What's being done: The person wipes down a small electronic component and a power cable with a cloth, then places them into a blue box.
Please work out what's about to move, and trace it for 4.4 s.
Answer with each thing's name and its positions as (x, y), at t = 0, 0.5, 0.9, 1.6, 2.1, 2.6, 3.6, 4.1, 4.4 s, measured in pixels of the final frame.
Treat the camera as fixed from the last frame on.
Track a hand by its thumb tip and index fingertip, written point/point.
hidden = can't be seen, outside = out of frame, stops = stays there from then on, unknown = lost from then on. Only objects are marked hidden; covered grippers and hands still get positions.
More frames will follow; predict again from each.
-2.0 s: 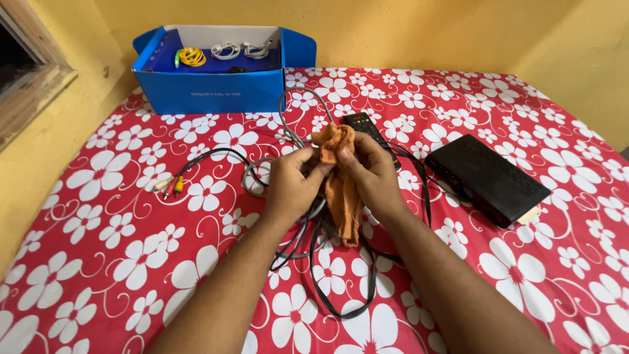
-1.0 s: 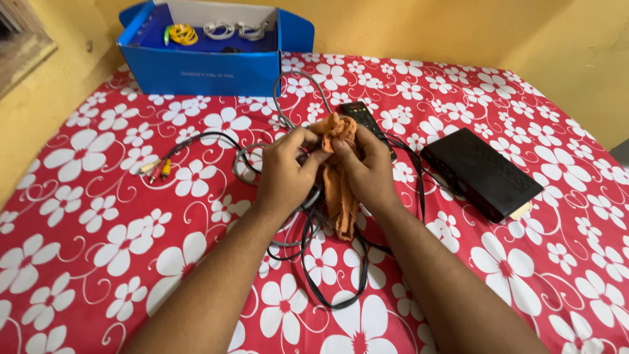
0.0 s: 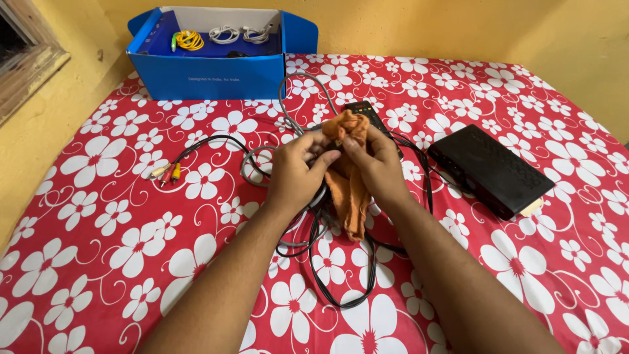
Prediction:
orange cloth: (348, 175) (354, 176) (365, 167) (370, 159) (366, 159) (338, 165) (342, 180) (342, 179) (347, 175)
thin black USB cable: (305, 226) (323, 154) (335, 158) (299, 144) (330, 137) (254, 165) (313, 146) (247, 170) (316, 143)
black AV cable with colored plugs: (314, 256) (314, 256) (314, 256) (310, 220) (311, 201) stops
left hand: (337, 152)/(330, 145) (339, 161)/(332, 149) (323, 191)/(314, 184) (271, 118)/(274, 122) (256, 138)/(272, 106) (313, 144)/(326, 150) (317, 148)/(320, 147) (323, 150)/(319, 133) (315, 143)/(311, 143)
right hand: (347, 138)/(338, 128) (355, 137)/(347, 132) (396, 125)/(388, 128) (399, 115)/(392, 115) (389, 117)/(389, 111) (338, 163)/(334, 136) (340, 157)/(342, 136) (339, 153)/(338, 134) (354, 142)/(357, 124)

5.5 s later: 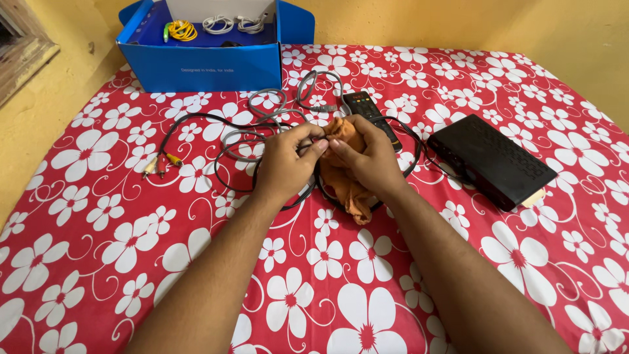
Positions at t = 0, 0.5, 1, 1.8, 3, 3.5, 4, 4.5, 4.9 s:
orange cloth: (342, 169) (343, 169) (341, 170) (333, 153) (360, 135) (369, 131) (369, 122) (323, 143) (325, 150)
thin black USB cable: (307, 148) (313, 143) (312, 142) (310, 139) (323, 131) (330, 127) (328, 133) (306, 142) (309, 141)
left hand: (325, 143)/(323, 138) (331, 142)/(327, 136) (329, 140)/(327, 135) (312, 127)/(322, 136) (299, 114)/(302, 138) (312, 139)/(323, 144) (306, 120)/(307, 147) (315, 139)/(319, 139) (312, 137)/(319, 148)
right hand: (332, 142)/(333, 130) (351, 126)/(338, 127) (341, 135)/(338, 130) (330, 153)/(327, 135) (355, 135)/(359, 112) (373, 128)/(374, 107) (360, 122)/(369, 104) (331, 147)/(323, 125) (326, 159)/(321, 130)

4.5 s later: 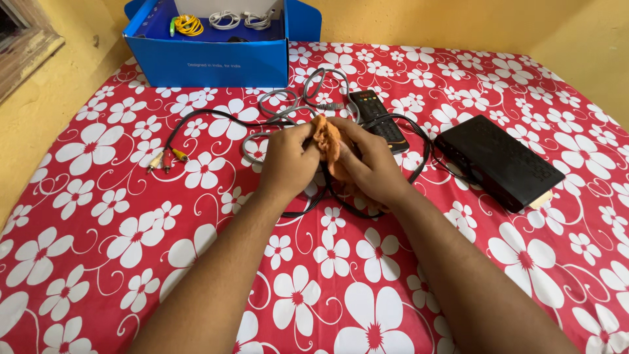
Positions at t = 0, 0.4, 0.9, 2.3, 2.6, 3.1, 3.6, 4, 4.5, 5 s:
orange cloth: (329, 143) (332, 150) (364, 119) (336, 136) (335, 143) (335, 139) (342, 129) (343, 129) (337, 129) (350, 126)
thin black USB cable: (313, 141) (316, 140) (334, 130) (318, 140) (325, 140) (326, 138) (329, 136) (335, 134) (331, 134) (337, 130)
left hand: (322, 138)/(326, 138) (318, 136)/(325, 147) (321, 125)/(309, 153) (315, 127)/(310, 148) (324, 135)/(327, 151) (324, 135)/(321, 153) (331, 135)/(322, 151) (333, 137)/(325, 147) (331, 127)/(331, 140) (333, 118)/(327, 139)
right hand: (338, 147)/(330, 124) (333, 159)/(328, 130) (369, 127)/(369, 107) (344, 140)/(341, 121) (338, 152)/(335, 127) (342, 146)/(339, 128) (346, 137)/(347, 124) (349, 136)/(349, 128) (341, 155)/(341, 130) (353, 135)/(355, 120)

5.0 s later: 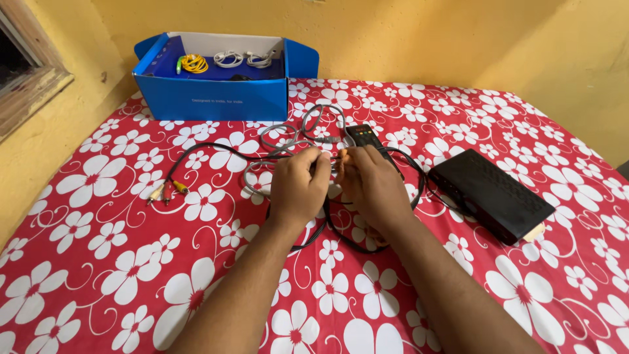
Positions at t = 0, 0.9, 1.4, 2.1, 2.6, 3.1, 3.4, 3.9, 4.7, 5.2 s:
orange cloth: (342, 159) (331, 159) (335, 160) (341, 157) (337, 157) (332, 160) (335, 161) (332, 167) (338, 165) (321, 184)
thin black USB cable: (329, 163) (326, 170) (327, 168) (329, 166) (326, 168) (326, 169) (323, 168) (319, 155) (277, 140) (279, 144)
left hand: (325, 153)/(320, 172) (326, 159)/(324, 181) (325, 159)/(325, 182) (323, 157)/(322, 182) (323, 156)/(321, 182) (323, 155)/(321, 182) (313, 151)/(313, 176) (299, 145)/(302, 167) (236, 130)/(240, 140) (255, 128)/(265, 124)
right hand: (344, 168)/(346, 154) (339, 169)/(331, 153) (343, 167)/(335, 152) (351, 166)/(343, 148) (349, 166)/(339, 148) (342, 169)/(333, 151) (344, 167)/(336, 149) (340, 174)/(336, 159) (338, 176)/(340, 168) (320, 200)/(324, 190)

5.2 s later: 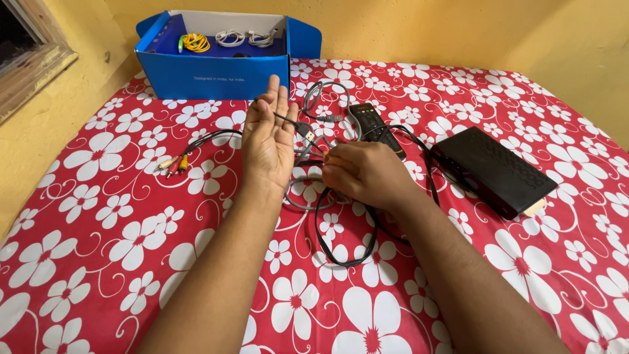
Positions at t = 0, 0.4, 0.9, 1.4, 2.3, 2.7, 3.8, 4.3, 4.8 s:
orange cloth: (327, 157) (327, 147) (343, 134) (385, 191) (368, 156) (374, 172) (368, 152) (391, 186) (362, 147)
thin black USB cable: (285, 118) (304, 133) (332, 134) (315, 112) (348, 96) (353, 103) (230, 78) (386, 178) (382, 202)
black AV cable with colored plugs: (321, 202) (321, 202) (321, 202) (321, 202) (318, 191) (352, 191) (310, 176) (322, 253) (294, 174)
gray cable: (313, 138) (313, 138) (313, 138) (313, 138) (315, 101) (313, 102) (313, 121) (313, 121) (307, 109)
left hand: (261, 101)/(271, 98) (296, 107)/(304, 111) (337, 126)/(329, 142) (285, 98)/(293, 121) (331, 118)/(326, 139) (345, 131)/(332, 130) (272, 88)/(271, 104) (370, 158)/(364, 152) (386, 177)/(389, 164)
right hand: (326, 173)/(330, 163) (328, 160)/(330, 147) (352, 136)/(349, 120) (356, 139)/(358, 131) (375, 118)/(369, 119) (390, 110)/(389, 107) (353, 146)/(360, 128) (330, 169)/(333, 164) (365, 115)/(358, 104)

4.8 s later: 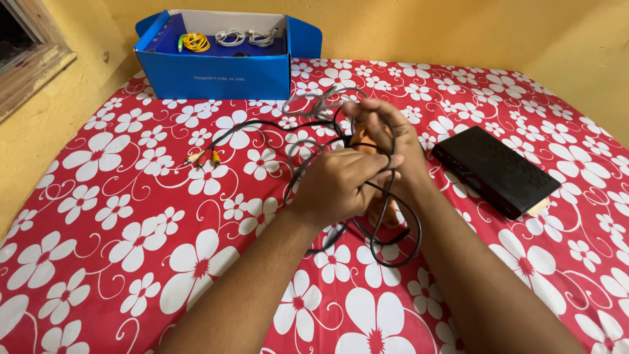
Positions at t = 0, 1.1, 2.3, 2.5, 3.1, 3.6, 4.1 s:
orange cloth: (368, 146) (413, 154) (388, 165) (395, 137) (406, 143) (382, 145) (359, 136)
thin black USB cable: (388, 202) (359, 161) (307, 100) (324, 107) (360, 153) (319, 105) (345, 106)
black AV cable with colored plugs: (300, 172) (355, 216) stops
gray cable: (313, 106) (324, 118) stops
left hand: (393, 176)/(396, 163) (342, 134)/(336, 138) (315, 111)/(316, 139) (328, 118)/(314, 149) (364, 160)/(345, 176) (318, 114)/(318, 140) (344, 138)/(336, 160)
right hand: (371, 113)/(363, 101) (473, 102)/(480, 100) (378, 139)/(383, 120) (399, 108)/(401, 88) (399, 104)/(405, 109) (383, 123)/(384, 98) (353, 140)/(347, 115)

